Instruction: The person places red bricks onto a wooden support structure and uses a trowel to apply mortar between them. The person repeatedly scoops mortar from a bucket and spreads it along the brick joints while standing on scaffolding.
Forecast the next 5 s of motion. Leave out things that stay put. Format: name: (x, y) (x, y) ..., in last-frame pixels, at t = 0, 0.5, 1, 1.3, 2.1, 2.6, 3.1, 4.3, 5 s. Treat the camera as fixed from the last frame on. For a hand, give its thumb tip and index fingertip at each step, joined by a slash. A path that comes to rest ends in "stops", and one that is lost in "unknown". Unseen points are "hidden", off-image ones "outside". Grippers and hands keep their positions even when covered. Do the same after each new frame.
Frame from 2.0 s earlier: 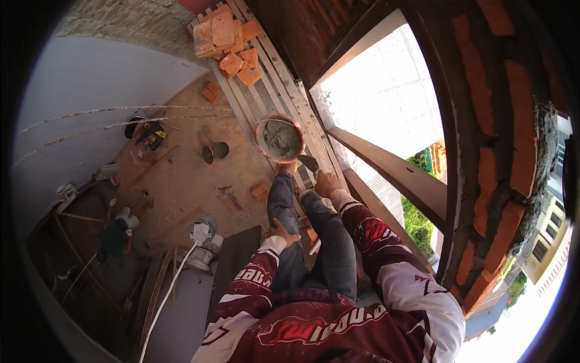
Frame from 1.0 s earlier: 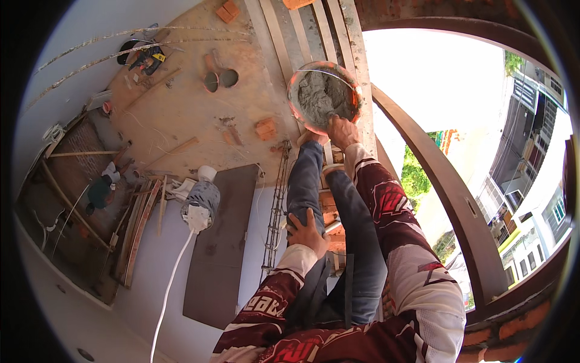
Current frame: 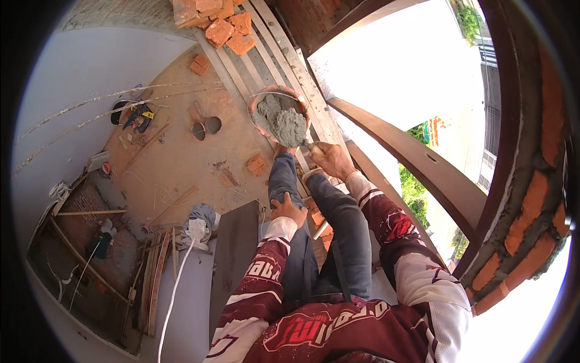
metal trowel with wooden handle: (297, 136) (499, 322) (526, 290) (519, 289) hidden (398, 186) (292, 101) (347, 151) (342, 223)
orange mortar bucket with wire handle: (279, 116) (279, 116) (279, 116) (279, 116) (279, 116) (279, 116) (279, 116) (298, 114) (338, 231)
left hand: (304, 210)/(285, 193) (258, 181)/(248, 173) (261, 153)/(254, 148) (254, 169)/(246, 161) (245, 163)/(238, 159) (285, 215)/(269, 206) (310, 229)/(284, 207) (290, 120)/(283, 118) (272, 253)/(272, 214)
right hand: (313, 154)/(316, 153) (487, 340)/(488, 320) (514, 309)/(514, 300) (495, 314)/(501, 310) unknown

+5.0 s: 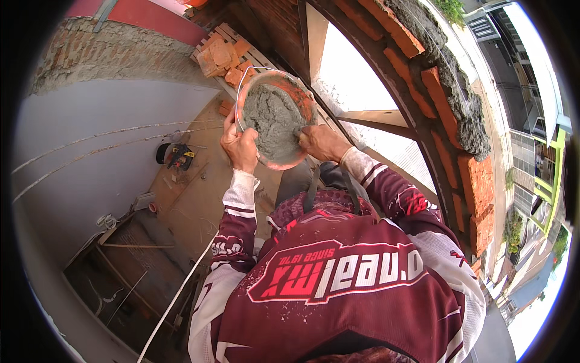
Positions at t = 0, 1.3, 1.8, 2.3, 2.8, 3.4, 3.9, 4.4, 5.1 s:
metal trowel with wooden handle: (295, 134) (350, 158) (359, 161) (368, 165) (360, 179) (447, 191) (502, 190) (461, 199) (362, 167)
orange mortar bucket with wire handle: (275, 120) (345, 120) (368, 127) (368, 138) (371, 145) (369, 145) (347, 133) (358, 142) (367, 140)
left hand: (250, 132)/(249, 116) (318, 109)/(327, 94) (346, 115)/(356, 101) (345, 126)/(355, 113) (351, 131)/(360, 117) (344, 135)/(350, 123) (321, 128)/(323, 112) (337, 134)/(344, 115) (344, 128)/(352, 121)
right hand: (303, 138)/(304, 135) (354, 169)/(355, 168) (362, 168)/(362, 170) (382, 189)/(384, 175) (365, 190)/(364, 190) (454, 224)/(446, 219) (497, 214)/(496, 214) (447, 236)/(454, 224) (364, 178)/(367, 176)

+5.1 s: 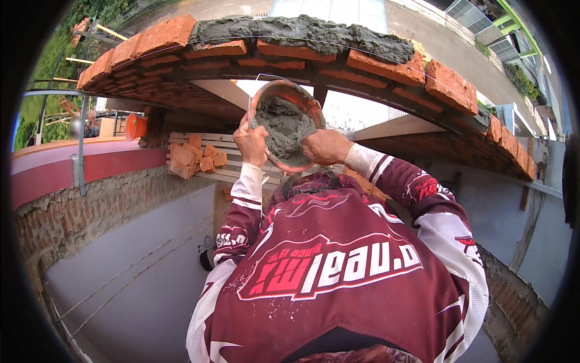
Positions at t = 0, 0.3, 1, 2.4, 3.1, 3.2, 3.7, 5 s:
metal trowel with wooden handle: (300, 145) (302, 140) (303, 140) (339, 133) (432, 43) (437, 54) (463, 62) (317, 147)
orange mortar bucket with wire handle: (285, 125) (288, 124) (281, 125) (308, 123) (300, 128) (297, 131) (298, 132) (299, 127)
left hand: (262, 133)/(263, 123) (266, 130)/(266, 116) (263, 131)/(258, 110) (273, 131)/(270, 130) (273, 138)/(269, 136) (271, 140)/(268, 137) (273, 139)/(270, 130) (279, 127)/(280, 116)
right hand: (307, 151)/(312, 148) (308, 143)/(315, 144) (315, 142)/(322, 139) (354, 142)/(361, 148) (461, 71)/(456, 68) (459, 78)/(456, 72) (479, 105)/(475, 89) (326, 149)/(331, 150)

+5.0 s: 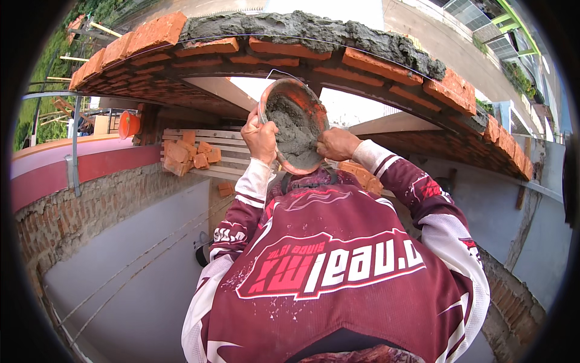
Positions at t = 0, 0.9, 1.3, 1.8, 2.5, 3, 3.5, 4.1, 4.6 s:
metal trowel with wooden handle: (311, 145) (338, 133) (427, 68) (477, 89) (437, 49) outside (268, 8) (221, 105) (245, 133)
orange mortar bucket with wire handle: (293, 126) (305, 124) (296, 128) (270, 137) (265, 139) (242, 142) (209, 142) (203, 132) (223, 125)
left hand: (272, 126)/(273, 114) (272, 132)/(271, 122) (264, 137)/(261, 133) (244, 150)/(242, 149) (240, 156)/(236, 154) (218, 156)/(217, 155) (193, 157)/(191, 153) (188, 143)/(186, 133) (203, 130)/(201, 115)
right hand: (320, 148)/(325, 148) (360, 143)/(359, 139) (462, 93)/(454, 94) (491, 111)/(490, 105) (456, 67)/(456, 70) (382, 17)/(388, 18) outside (241, 116)/(247, 113) (264, 136)/(264, 131)

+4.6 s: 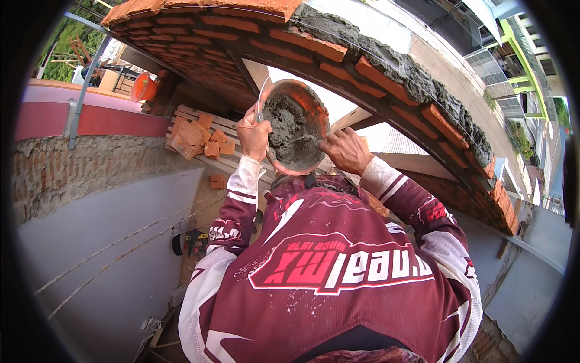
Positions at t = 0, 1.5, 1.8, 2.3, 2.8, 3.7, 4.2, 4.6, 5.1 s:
metal trowel with wooden handle: (309, 142) (350, 116) (404, 35) (401, 29) (346, 15) (436, 82) (401, 27) (356, 18) (474, 119)
orange mortar bucket with wire handle: (292, 127) (293, 129) (276, 136) (250, 151) (244, 156) (253, 152) (258, 152) (251, 154) (253, 152)
left hand: (268, 124)/(269, 107) (263, 132)/(261, 115) (252, 142)/(250, 133) (230, 163)/(225, 154) (226, 168)/(222, 162) (231, 164)/(228, 159) (236, 164)/(232, 156) (231, 167)/(226, 159) (231, 162)/(229, 156)
right hand: (329, 151)/(329, 146) (383, 130)/(381, 129) (432, 64)/(431, 64) (429, 39)/(430, 43) (375, 7)/(384, 20) (459, 80)/(467, 95) (421, 41)/(425, 40) (376, 42)/(381, 45) (480, 142)/(481, 144)

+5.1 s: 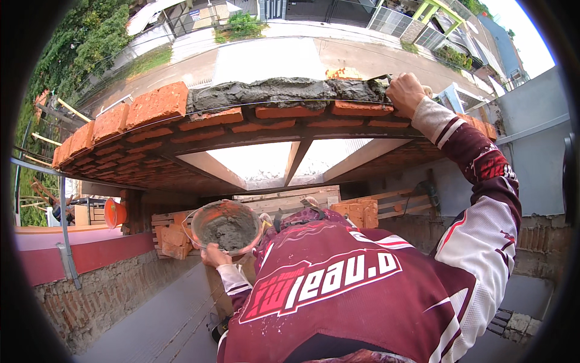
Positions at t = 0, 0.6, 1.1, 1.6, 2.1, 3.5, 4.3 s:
metal trowel with wooden handle: (382, 83) (432, 78) (273, 127) (363, 116) (417, 128) (266, 208) (268, 203)
orange mortar bucket with wire handle: (227, 228) (238, 209) (236, 209) (233, 213) (246, 204) (254, 189) (253, 181)
left hand: (213, 245)/(210, 241) (219, 224)/(218, 223) (216, 224)/(212, 221) (215, 227)/(213, 229) (225, 217)/(223, 217) (234, 188)/(232, 174) (230, 183)/(228, 170)
right hand: (399, 97)/(402, 97) (444, 110)/(445, 99) (290, 159)/(293, 146) (369, 141)/(374, 134) (417, 143)/(411, 144) (279, 207)/(284, 204) (284, 201)/(289, 199)

